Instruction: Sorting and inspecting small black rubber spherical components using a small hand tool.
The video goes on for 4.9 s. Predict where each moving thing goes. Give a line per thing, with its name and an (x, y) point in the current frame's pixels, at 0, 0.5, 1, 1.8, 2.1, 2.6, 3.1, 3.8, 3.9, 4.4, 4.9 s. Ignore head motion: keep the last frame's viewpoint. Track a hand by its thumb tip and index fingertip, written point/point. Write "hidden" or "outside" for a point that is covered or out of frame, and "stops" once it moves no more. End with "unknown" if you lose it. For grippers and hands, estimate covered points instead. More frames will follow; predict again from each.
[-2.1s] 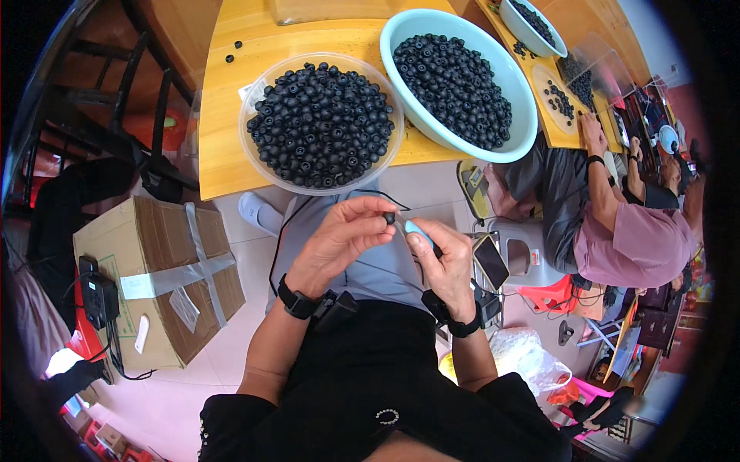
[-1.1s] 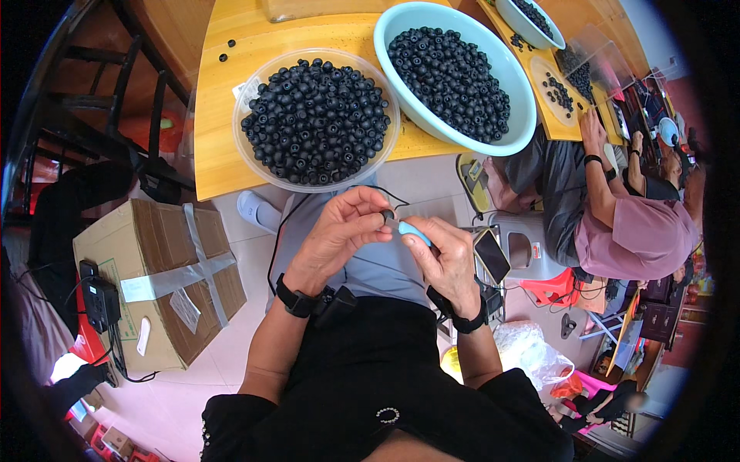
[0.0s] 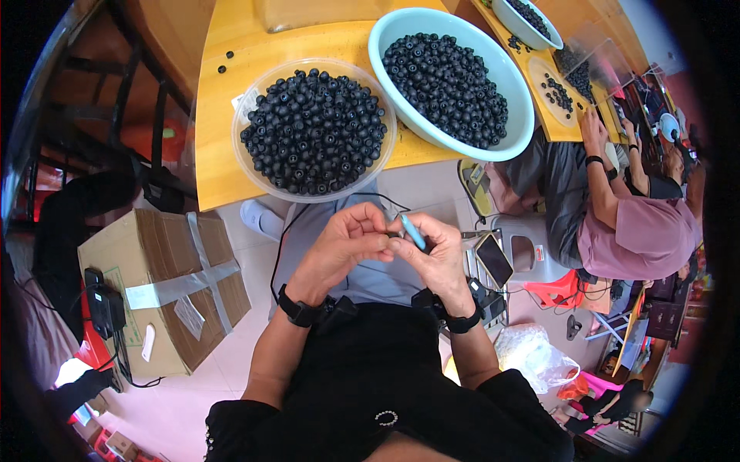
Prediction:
small blue-handled trimming knife: (413, 232) (431, 222) (415, 239) (401, 241) (405, 242) (426, 212) (414, 222) (416, 224) (416, 224) (436, 211) (426, 220)
black rubber ball: (392, 236) (409, 223) hidden hidden hidden hidden hidden hidden hidden hidden hidden
black rubber ball: hidden hidden hidden (286, 122) (317, 139) (389, 198) (393, 207) (395, 211) (395, 212) (399, 219) (392, 215)
left hand: (386, 238)/(379, 229) (406, 221)/(402, 212) (462, 135)/(460, 111) (282, 129)/(280, 116) (311, 140)/(317, 130) (378, 199)/(393, 182) (382, 209)/(390, 195) (385, 209)/(390, 201) (385, 211)/(390, 203) (388, 217)/(393, 210) (388, 226)/(396, 206)
right hand: (389, 242)/(392, 227) (414, 228)/(412, 230) (403, 242)/(403, 246) (389, 248)/(392, 250) (392, 247)/(397, 251) (431, 216)/(417, 220) (409, 227)/(412, 218) (410, 229)/(414, 218) (412, 229)/(415, 221) (436, 214)/(438, 213) (424, 225)/(426, 223)

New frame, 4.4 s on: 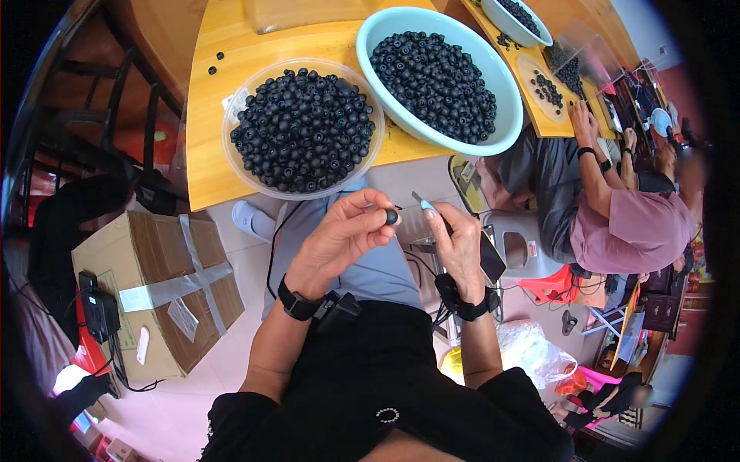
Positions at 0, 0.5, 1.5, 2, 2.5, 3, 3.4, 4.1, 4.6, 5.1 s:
small blue-handled trimming knife: (428, 208) (418, 217) (397, 235) (388, 239) (387, 240) (412, 217) (413, 226) (407, 229) (418, 210) (405, 215)
black rubber ball: hidden hidden hidden hidden (278, 121) (368, 203) (383, 211) (386, 219) (390, 225) (378, 216)
left hand: (380, 214)/(385, 207) (380, 223)/(387, 202) (385, 156)/(390, 142) (279, 127)/(273, 123) (276, 118)/(281, 108) (359, 205)/(370, 188) (373, 213)/(382, 197) (374, 216)/(378, 210) (380, 224)/(388, 216) (381, 226)/(375, 211)
right hand: (428, 211)/(430, 210) (417, 222)/(419, 220) (398, 239)/(400, 237) (388, 243)/(393, 242) (387, 243)/(391, 241) (414, 222)/(413, 222) (411, 230)/(413, 220) (400, 235)/(405, 223) (419, 213)/(420, 215) (407, 221)/(407, 219)

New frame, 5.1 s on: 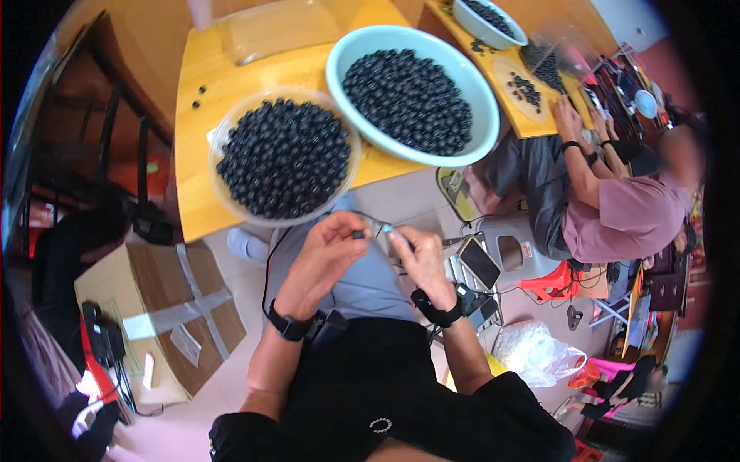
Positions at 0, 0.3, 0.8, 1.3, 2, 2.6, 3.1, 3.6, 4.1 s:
small blue-handled trimming knife: (388, 230) (390, 234) (388, 246) (375, 249) (380, 251) (405, 235) (393, 244) (394, 247) (408, 229)
black rubber ball: hidden hidden hidden hidden (273, 151) (369, 226) (371, 231) (373, 237) (370, 244)
left hand: (362, 244)/(356, 230) (370, 222)/(363, 216) (437, 163)/(429, 125) (295, 148)/(289, 134) (268, 152)/(275, 139) (359, 228)/(366, 215) (360, 234)/(365, 222) (362, 237)/(367, 229) (361, 243)/(366, 234)
right hand: (391, 235)/(392, 234) (391, 239)/(392, 237) (389, 248)/(391, 248) (375, 253)/(380, 253) (380, 254)/(383, 254) (405, 238)/(404, 233) (386, 250)/(390, 240) (388, 254)/(392, 242) (411, 234)/(414, 236)

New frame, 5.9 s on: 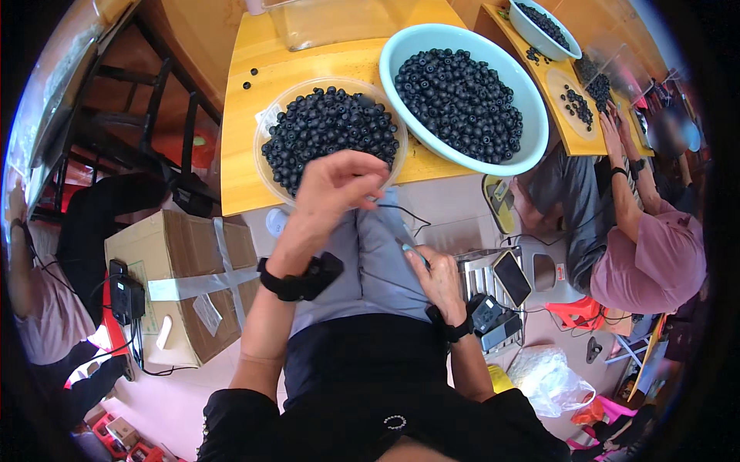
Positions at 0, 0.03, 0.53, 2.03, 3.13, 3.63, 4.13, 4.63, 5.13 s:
small blue-handled trimming knife: (409, 249) (407, 250) (405, 253) (421, 240) (424, 252) (454, 227) (428, 240) (416, 244) (414, 249)
black rubber ball: hidden hidden hidden (369, 207) (404, 241) (406, 255) (405, 243) (394, 241) (431, 215)
left hand: (376, 178)/(382, 167) (363, 172)/(369, 161) (307, 137)/(309, 112) (356, 203)/(368, 189) (393, 239)/(398, 232) (398, 252)/(403, 246) (396, 248)/(409, 231) (392, 245)/(392, 234) (423, 209)/(434, 202)
right hand: (410, 255)/(415, 255) (408, 255)/(413, 255) (404, 257)/(410, 258) (420, 244)/(422, 246) (417, 259)/(424, 249) (452, 234)/(454, 236) (428, 244)/(431, 245) (416, 249)/(420, 249) (413, 255)/(418, 255)

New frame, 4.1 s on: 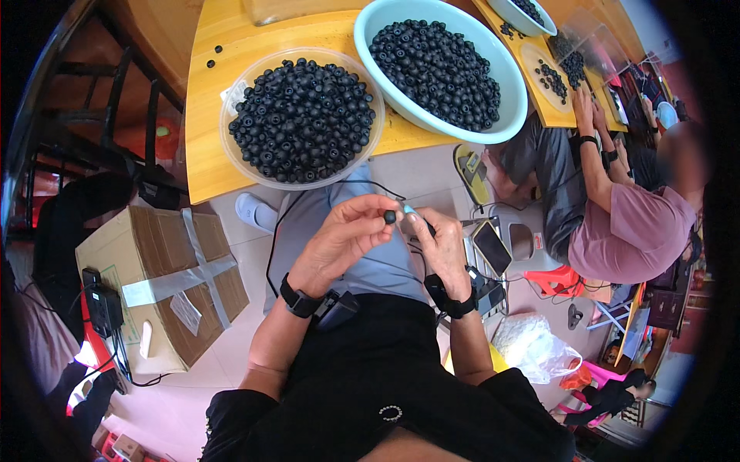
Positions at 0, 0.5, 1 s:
small blue-handled trimming knife: (410, 213) (398, 218) (395, 222)
black rubber ball: (390, 216) (378, 214) (417, 185)
left hand: (381, 222)/(393, 204) (376, 219)/(375, 208) (408, 179)/(419, 171)
right hand: (411, 217)/(413, 218) (398, 223)/(402, 223) (396, 229)/(400, 229)

